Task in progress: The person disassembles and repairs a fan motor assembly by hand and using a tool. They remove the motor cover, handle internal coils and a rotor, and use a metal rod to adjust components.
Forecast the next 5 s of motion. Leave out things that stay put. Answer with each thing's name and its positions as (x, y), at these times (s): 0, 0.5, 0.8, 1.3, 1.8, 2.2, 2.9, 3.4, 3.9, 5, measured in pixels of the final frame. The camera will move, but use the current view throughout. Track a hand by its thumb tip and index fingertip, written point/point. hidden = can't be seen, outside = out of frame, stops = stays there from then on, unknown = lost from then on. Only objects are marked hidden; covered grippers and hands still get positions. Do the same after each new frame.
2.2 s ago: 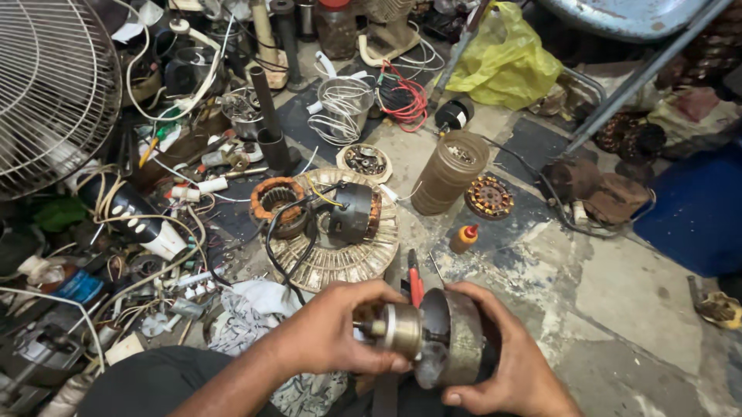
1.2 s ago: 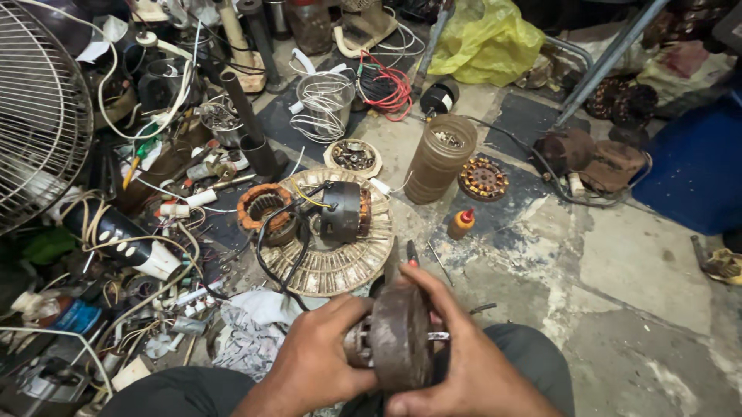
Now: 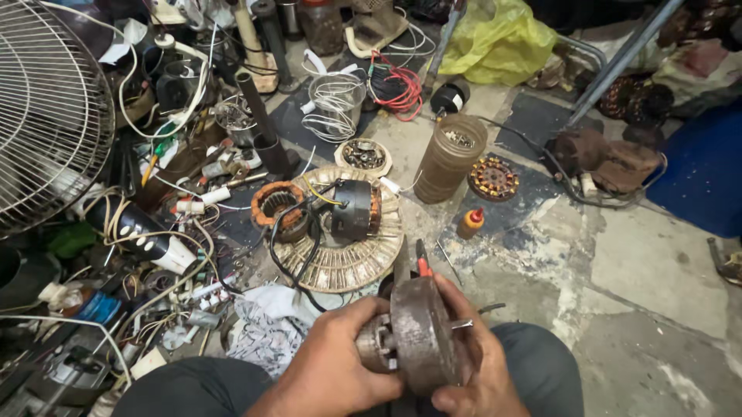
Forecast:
round metal motor cover: (424, 337) (379, 347) (359, 358) (347, 351) (240, 343) (173, 300) (204, 295) (212, 280) (303, 300) (340, 300)
metal rotor with shaft: (377, 344) (356, 350) (344, 373) hidden hidden hidden hidden (197, 290) (284, 306) (326, 301)
small dark piece of sandpaper: hidden hidden hidden hidden hidden hidden hidden (258, 217) (335, 296) (390, 304)
left hand: (397, 381)/(391, 315) (357, 367)/(361, 317) (331, 368)/(346, 330) (313, 386)/(319, 353) (243, 364)/(237, 323) (194, 299)/(164, 293) (186, 296)/(165, 278) (205, 305)/(200, 270) (283, 311)/(281, 290) (333, 307)/(332, 279)
right hand: (438, 396)/(436, 283) (434, 349)/(425, 305) (418, 366)/(416, 355) (401, 329)/(396, 320) (343, 309)/(338, 301) (226, 207)/(221, 203) (252, 216)/(254, 214) (264, 217)/(266, 209) (342, 301)/(337, 294) (388, 305)/(394, 301)

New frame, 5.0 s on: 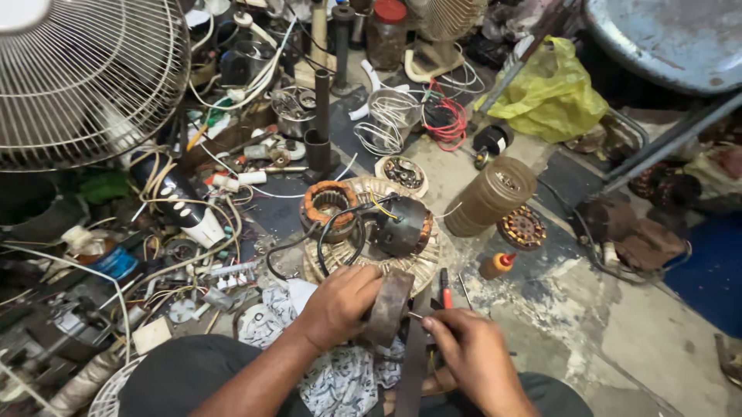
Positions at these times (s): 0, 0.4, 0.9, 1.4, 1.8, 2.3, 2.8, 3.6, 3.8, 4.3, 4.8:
round metal motor cover: (390, 307) (384, 297) (400, 301) (409, 350) (415, 371) (422, 367) (408, 380) (417, 382) (409, 374) (416, 359) (408, 351)
metal rotor with shaft: (370, 305) (366, 294) (381, 299) hidden hidden hidden (379, 385) (377, 371) (377, 366) (380, 340) hidden
small dark piece of sandpaper: (430, 322) (410, 305) (439, 326) hidden hidden hidden hidden hidden hidden (479, 375) (435, 351)
left hand: (378, 312)/(387, 285) (364, 310)/(383, 274) (373, 313)/(394, 274) (384, 342)/(404, 315) (379, 378)/(398, 343) (384, 375)/(414, 335) (369, 396)/(383, 372) (379, 376)/(404, 344) (376, 388)/(418, 336) (376, 343)/(405, 322) (381, 355)/(408, 312)
right hand: (430, 322)/(433, 319) (412, 313)/(422, 318) (436, 324)/(440, 331) (439, 368)/(436, 371) (440, 393)/(440, 377) (447, 375)/(445, 368) (441, 390)/(449, 384) (448, 390)/(448, 387) (449, 390)/(450, 387) (495, 373)/(477, 367) (442, 361)/(449, 360)

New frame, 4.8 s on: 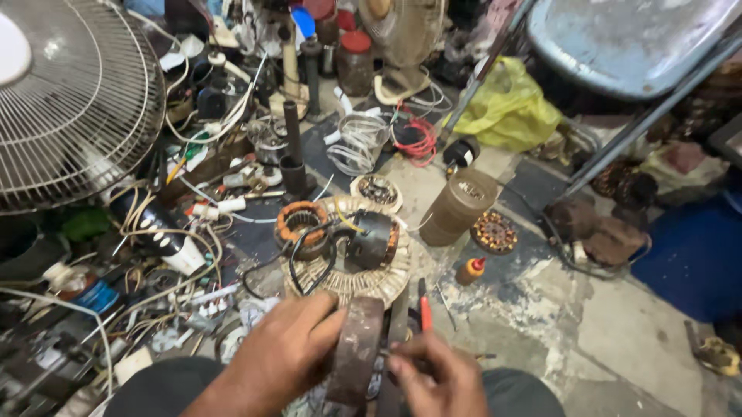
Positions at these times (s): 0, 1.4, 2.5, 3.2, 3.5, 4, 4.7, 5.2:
round metal motor cover: (357, 350) (318, 365) (345, 385) (351, 395) (361, 388) (369, 391) (381, 385) (370, 367)
metal rotor with shaft: hidden (293, 368) (320, 395) (328, 404) (336, 396) (341, 399) (355, 389) (341, 375)
small dark piece of sandpaper: (392, 352) (395, 342) (395, 370) (425, 376) (440, 366) (408, 372) (426, 374) (436, 361)
left hand: (334, 358)/(354, 313) (320, 403)/(328, 340) outside/(333, 377) outside/(328, 368) outside/(338, 367) outside/(352, 365) outside/(362, 362) (336, 403)/(355, 343)
right hand: (398, 361)/(405, 360) (398, 353)/(395, 342) (395, 366)/(397, 371) (433, 361)/(430, 364) (453, 363)/(441, 352) (413, 389)/(415, 383) (425, 388)/(421, 389) (445, 359)/(431, 360)

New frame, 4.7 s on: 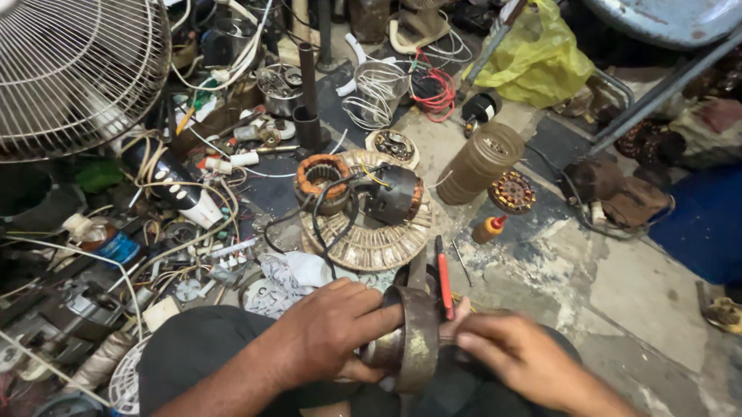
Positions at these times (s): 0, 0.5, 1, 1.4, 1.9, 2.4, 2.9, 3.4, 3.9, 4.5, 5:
round metal motor cover: (416, 339) (406, 323) (417, 334) (411, 330) (381, 301) (362, 310) (324, 307) (367, 340) (345, 310) (405, 308) (418, 305)
metal rotor with shaft: (386, 343) (372, 329) (382, 337) (377, 333) (352, 324) (330, 317) (297, 311) (336, 346) (309, 318) (356, 323) (362, 322)
small dark piece of sandpaper: (456, 331) (465, 319) (463, 323) (462, 325) hidden hidden hidden hidden hidden hidden hidden
white patterned cloth rag: (290, 284) (290, 284) (290, 284) (290, 284) (290, 284) (290, 284) (374, 314) (399, 354) (408, 332) hidden hidden
left hand: (375, 380)/(398, 317) (370, 356)/(391, 298) (378, 365)/(412, 297) (374, 362)/(391, 299) (341, 322)/(381, 296) (346, 328)/(349, 294) (311, 327)/(314, 304) (342, 376)/(347, 316) (324, 351)/(330, 281) (379, 361)/(370, 294) (380, 360)/(377, 298)
right hand: (456, 344)/(450, 345) (475, 317)/(459, 318) (437, 332)/(436, 332) (477, 328)/(475, 324) (441, 329)/(431, 313) (462, 264)/(447, 272) (403, 311)/(401, 306) (393, 344)/(393, 333) (427, 360)/(446, 279) (402, 348)/(405, 264) (417, 340)/(422, 259)

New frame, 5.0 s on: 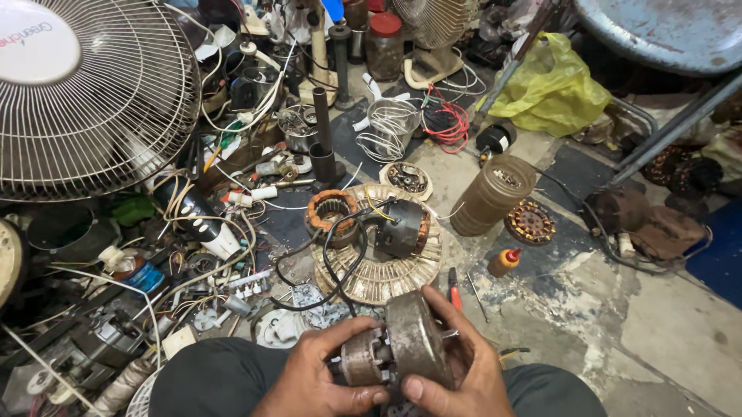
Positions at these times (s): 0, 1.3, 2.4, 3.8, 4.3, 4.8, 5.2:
round metal motor cover: (419, 342) (433, 340) (363, 337) (353, 348) (353, 347) (340, 347) (355, 316)
metal rotor with shaft: (363, 358) (382, 371) (346, 362) hidden (329, 349) (334, 337) (338, 328)
red-handled pliers: (454, 293) (454, 293) (454, 293) (412, 366) (408, 376) (387, 371) (372, 353)
left hand: (379, 399)/(380, 333) (397, 396)/(390, 333) (344, 346)/(358, 344) (354, 387)/(339, 332) (342, 377)/(350, 344) (341, 373)/(357, 341) (349, 343)/(337, 308)
right hand: (414, 378)/(425, 294) (432, 376)/(430, 304) (463, 308)/(477, 307) (449, 360)/(453, 348) (440, 375)/(444, 357) (442, 386)/(436, 369) (423, 382)/(429, 350)

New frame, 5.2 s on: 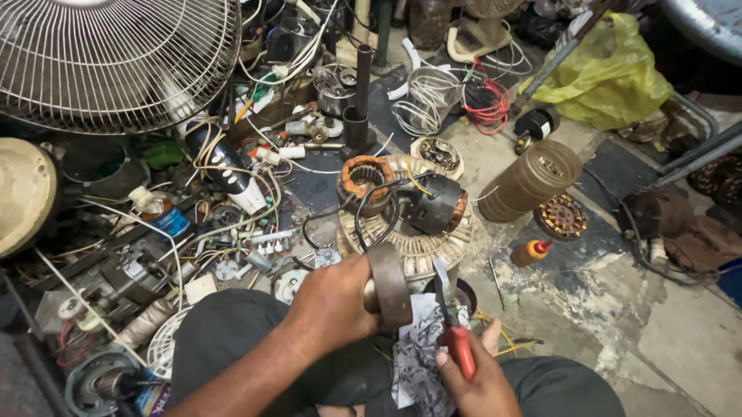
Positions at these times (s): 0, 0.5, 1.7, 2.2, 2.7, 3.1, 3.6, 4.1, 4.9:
round metal motor cover: (390, 286) (382, 288) (372, 275) (382, 301) (383, 305) (390, 298) (395, 292) (384, 300) (380, 293)
metal rotor with shaft: (371, 295) (362, 296) (351, 283) (352, 295) (355, 298) (366, 300) (375, 301) (361, 305) (357, 298)
red-handled pliers: (453, 324) (449, 329) (438, 317) (458, 328) (462, 333) (454, 330) (449, 333) (450, 342) (441, 322)
left hand: (381, 312)/(372, 276) (373, 311)/(369, 269) (367, 304)/(361, 266) (378, 330)/(395, 291) (374, 333)/(389, 298) (384, 326)/(384, 292) (376, 321)/(374, 286) (375, 329)/(379, 289) (392, 324)/(384, 281)
right hand: (441, 358)/(450, 328) (443, 366)/(444, 337) (434, 361)/(437, 323) (439, 358)/(444, 314) (448, 357)/(462, 316) (443, 340)/(459, 319) (442, 338)/(458, 318) (444, 354)/(458, 321) (437, 364)/(439, 327)

